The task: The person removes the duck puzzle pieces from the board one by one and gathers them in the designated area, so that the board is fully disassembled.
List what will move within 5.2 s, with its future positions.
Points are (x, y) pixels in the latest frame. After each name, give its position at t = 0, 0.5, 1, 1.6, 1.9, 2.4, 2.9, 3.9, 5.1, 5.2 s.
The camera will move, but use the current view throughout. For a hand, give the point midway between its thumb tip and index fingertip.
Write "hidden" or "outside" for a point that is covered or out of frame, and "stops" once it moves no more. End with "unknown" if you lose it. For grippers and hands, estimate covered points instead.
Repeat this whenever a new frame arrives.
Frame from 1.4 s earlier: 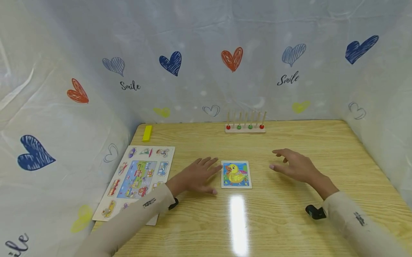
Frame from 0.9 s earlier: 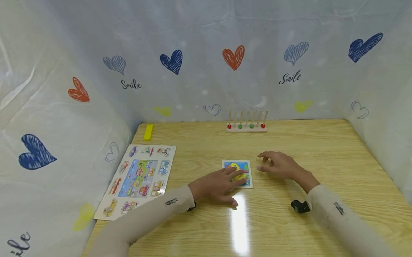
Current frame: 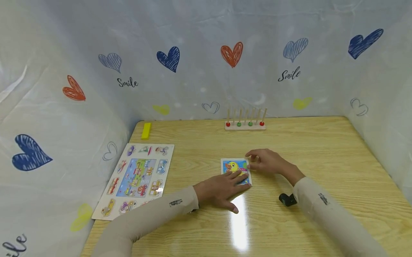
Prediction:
right hand: (246, 162) (245, 164) (244, 165) (243, 165) (240, 163) (230, 163) (226, 163) stops

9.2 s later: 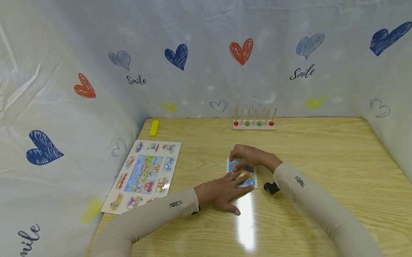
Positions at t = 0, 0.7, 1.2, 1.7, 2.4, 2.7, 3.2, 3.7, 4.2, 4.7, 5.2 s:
blue puzzle piece with orange beak: (233, 164) (233, 164) (235, 164) (239, 158) (252, 154) (259, 151) (267, 150) stops
right hand: (231, 167) (231, 167) (233, 166) (235, 158) (249, 153) (258, 149) (264, 149) (266, 150) (270, 152) stops

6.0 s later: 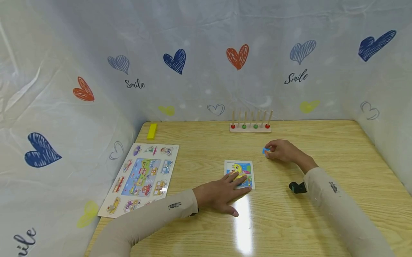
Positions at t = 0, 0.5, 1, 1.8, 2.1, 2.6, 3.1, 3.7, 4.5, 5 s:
right hand: (264, 152) (263, 150) (244, 160) (237, 167) (236, 168) (237, 169) (237, 169) (235, 169) stops

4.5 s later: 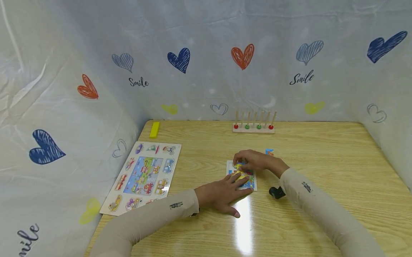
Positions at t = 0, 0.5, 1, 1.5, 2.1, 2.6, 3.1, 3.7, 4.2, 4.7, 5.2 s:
puzzle piece with yellow duck head: (240, 166) (241, 165) (247, 159) (251, 157) (256, 157) (263, 158) (272, 156) (281, 154) (283, 153) stops
right hand: (235, 169) (236, 167) (240, 161) (246, 160) (253, 157) (262, 158) (273, 154) (282, 153) stops

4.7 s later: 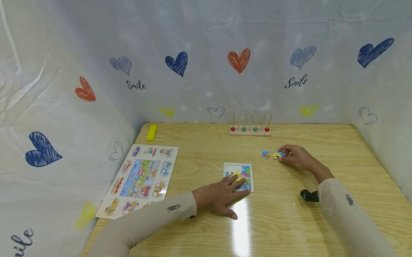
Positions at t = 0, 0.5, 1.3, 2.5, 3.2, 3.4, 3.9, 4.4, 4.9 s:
right hand: (278, 156) (280, 156) (279, 156) (259, 160) (245, 173) stops

